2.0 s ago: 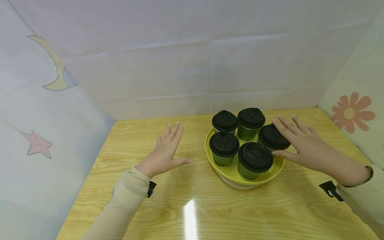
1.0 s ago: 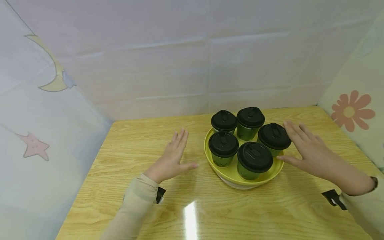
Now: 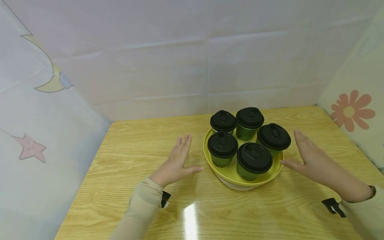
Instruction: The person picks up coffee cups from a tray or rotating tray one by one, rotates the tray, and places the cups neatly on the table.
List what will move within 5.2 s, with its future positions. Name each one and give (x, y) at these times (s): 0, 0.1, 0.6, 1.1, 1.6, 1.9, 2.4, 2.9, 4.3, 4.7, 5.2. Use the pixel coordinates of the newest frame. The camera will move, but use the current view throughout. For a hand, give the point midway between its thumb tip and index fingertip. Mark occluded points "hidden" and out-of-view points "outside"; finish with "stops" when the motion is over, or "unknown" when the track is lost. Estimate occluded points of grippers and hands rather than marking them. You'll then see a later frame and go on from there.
left hand: (200, 152) (200, 152) (199, 152) (199, 152) (200, 153) (201, 154) (205, 155) (210, 157) (221, 154) (223, 152) (226, 149)
right hand: (294, 145) (294, 146) (294, 149) (292, 154) (286, 155) (286, 157) (283, 158) (288, 158) stops

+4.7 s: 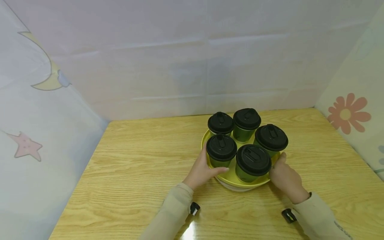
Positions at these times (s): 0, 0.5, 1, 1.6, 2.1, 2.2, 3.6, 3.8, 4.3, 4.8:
green paper coffee cup with black lid: (221, 151) (221, 151) (221, 151) (220, 151) (216, 149) (213, 147) (186, 142) (185, 142) (177, 143) (168, 144)
left hand: (221, 152) (224, 150) (225, 150) (223, 150) (219, 148) (217, 147) (190, 142) (188, 142) (181, 143) (172, 144)

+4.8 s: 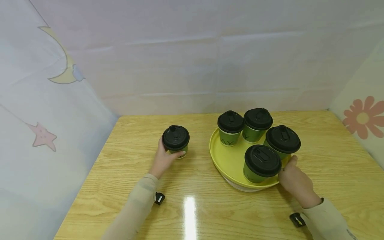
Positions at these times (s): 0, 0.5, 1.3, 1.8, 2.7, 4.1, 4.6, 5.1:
green paper coffee cup with black lid: (176, 141) (166, 142) (154, 141) (146, 139) (133, 137) (118, 132) (114, 133) (112, 134)
left hand: (180, 142) (170, 142) (158, 141) (147, 140) (135, 138) (119, 130) (114, 131) (112, 133)

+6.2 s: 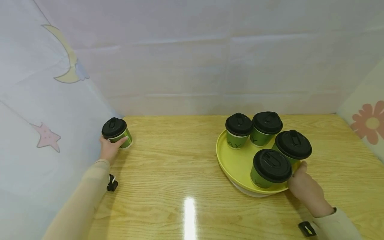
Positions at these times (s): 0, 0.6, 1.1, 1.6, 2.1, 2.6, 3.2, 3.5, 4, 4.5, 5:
left hand: (117, 133) (116, 134) (115, 136) (114, 142) (118, 149) (122, 151) (128, 152) unknown

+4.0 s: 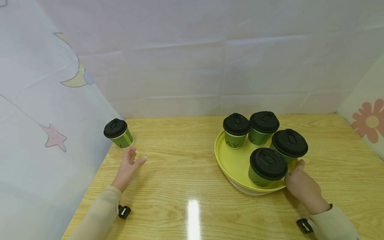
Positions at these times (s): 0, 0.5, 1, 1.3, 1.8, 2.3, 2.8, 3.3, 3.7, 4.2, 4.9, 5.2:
left hand: (140, 152) (146, 152) (153, 152) (155, 151) unknown

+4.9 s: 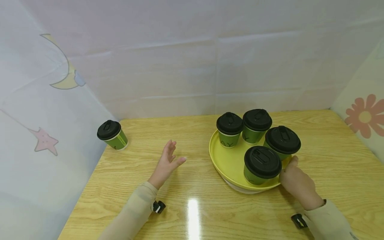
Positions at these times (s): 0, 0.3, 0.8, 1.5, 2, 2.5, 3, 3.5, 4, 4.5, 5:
right hand: (298, 166) (298, 166) (298, 165) (298, 165) (299, 164) (299, 164) (298, 162) (297, 162) (298, 160) (299, 158) (300, 164)

